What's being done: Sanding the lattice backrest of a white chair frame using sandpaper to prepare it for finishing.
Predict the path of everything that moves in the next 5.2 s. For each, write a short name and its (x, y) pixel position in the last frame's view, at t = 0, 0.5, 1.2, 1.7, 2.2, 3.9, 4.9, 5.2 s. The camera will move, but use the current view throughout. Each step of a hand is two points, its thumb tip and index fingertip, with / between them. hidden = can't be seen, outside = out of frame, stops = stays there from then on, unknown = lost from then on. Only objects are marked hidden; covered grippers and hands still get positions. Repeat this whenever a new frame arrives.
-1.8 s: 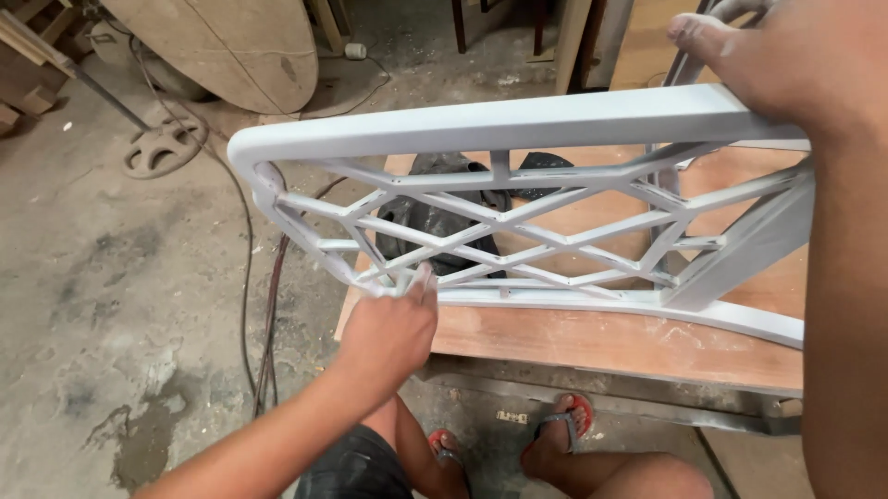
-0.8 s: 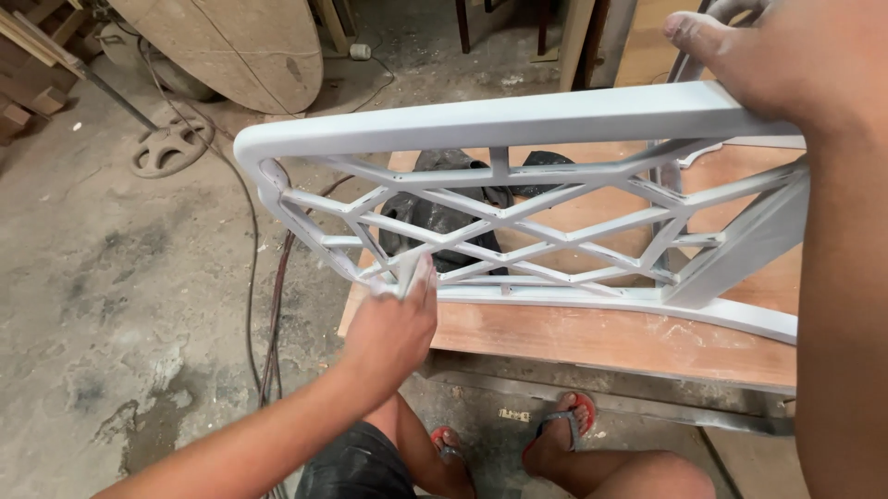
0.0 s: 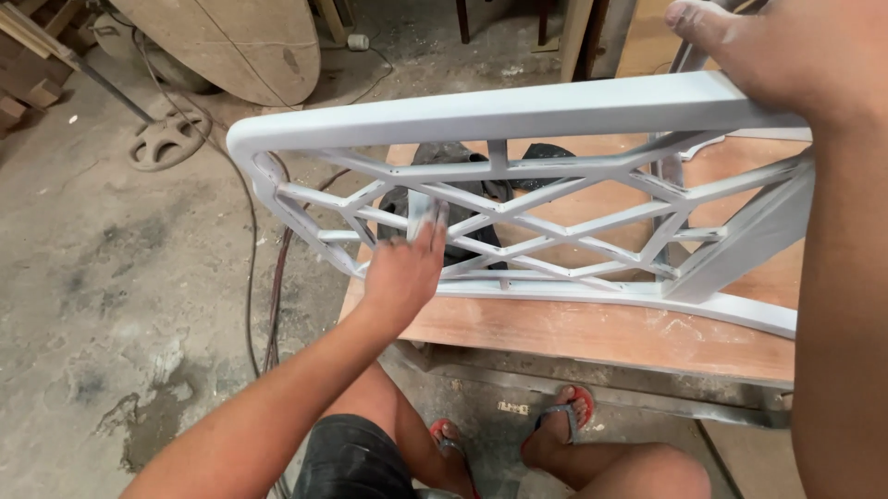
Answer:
white lattice-back chair frame: (583, 215) (582, 213) (584, 216) (586, 217) (563, 210) (501, 200) (491, 190) (501, 192)
folded sandpaper piece: (420, 215) (418, 219) (417, 224) (400, 218) (412, 326) (428, 253) (425, 283) (438, 227)
left hand: (420, 259)/(440, 214) (420, 265)/(436, 218) (430, 267)/(432, 222) (394, 255)/(405, 208) (401, 342)/(433, 322) (346, 85)/(341, 78) (347, 70)/(346, 112) (352, 71)/(344, 116)
right hand: (675, 8)/(739, 55) (676, 7)/(725, 31) (681, 8)/(716, 32) (689, 7)/(734, 21) (707, 134)/(716, 133) (419, 268)/(404, 286) (427, 314)/(421, 250) (444, 280)/(434, 207)

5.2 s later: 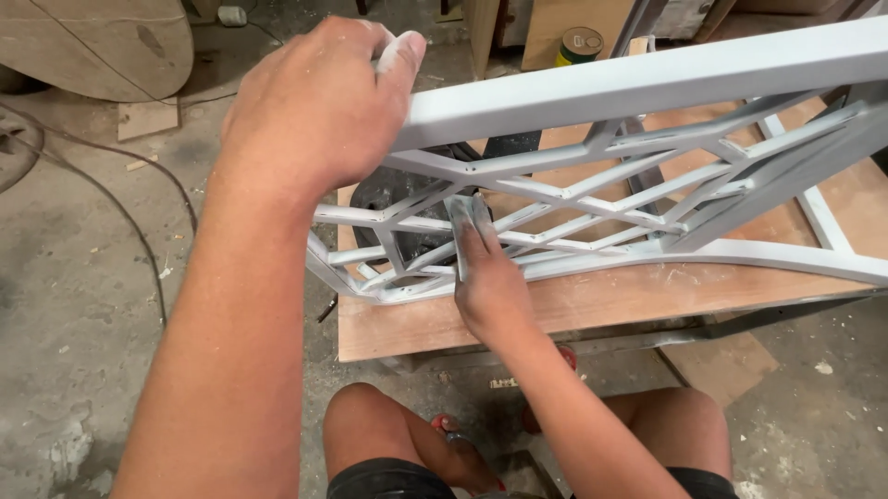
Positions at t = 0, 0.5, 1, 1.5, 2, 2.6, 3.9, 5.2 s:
white lattice-back chair frame: (638, 180) (657, 174) (690, 166) (670, 183) (657, 193) (642, 183) (674, 174) (694, 184)
folded sandpaper piece: (465, 225) (468, 313) (475, 240) (495, 207) (489, 298) (501, 260) (527, 243) (697, 437)
left hand: (413, 40)/(387, 104) (409, 36)/(382, 101) (416, 50)/(392, 76) (398, 46)/(386, 76) (424, 48)/(386, 139) (471, 49)/(378, 137) (466, 55)/(384, 141) (268, 174)/(267, 150)
right hand: (484, 283)/(455, 203) (484, 332)/(460, 285) (504, 277)/(456, 227) (507, 242)/(492, 229) (526, 336)/(488, 297) (489, 263)/(495, 234) (523, 270)/(526, 216) (699, 418)/(685, 404)

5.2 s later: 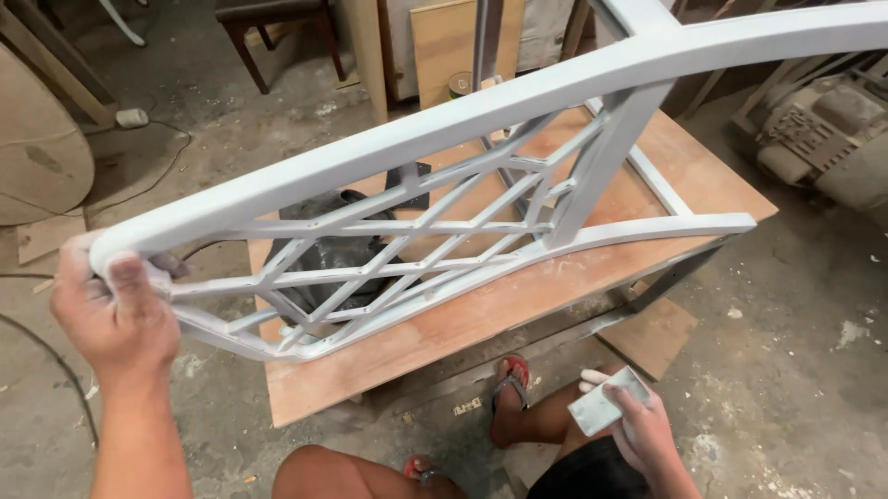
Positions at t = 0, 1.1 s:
white lattice-back chair frame: (506, 194) (474, 210)
folded sandpaper piece: (606, 402) (496, 324)
left hand: (124, 264)/(134, 244) (225, 117)/(211, 154)
right hand: (603, 385)/(592, 376) (483, 331)/(483, 310)

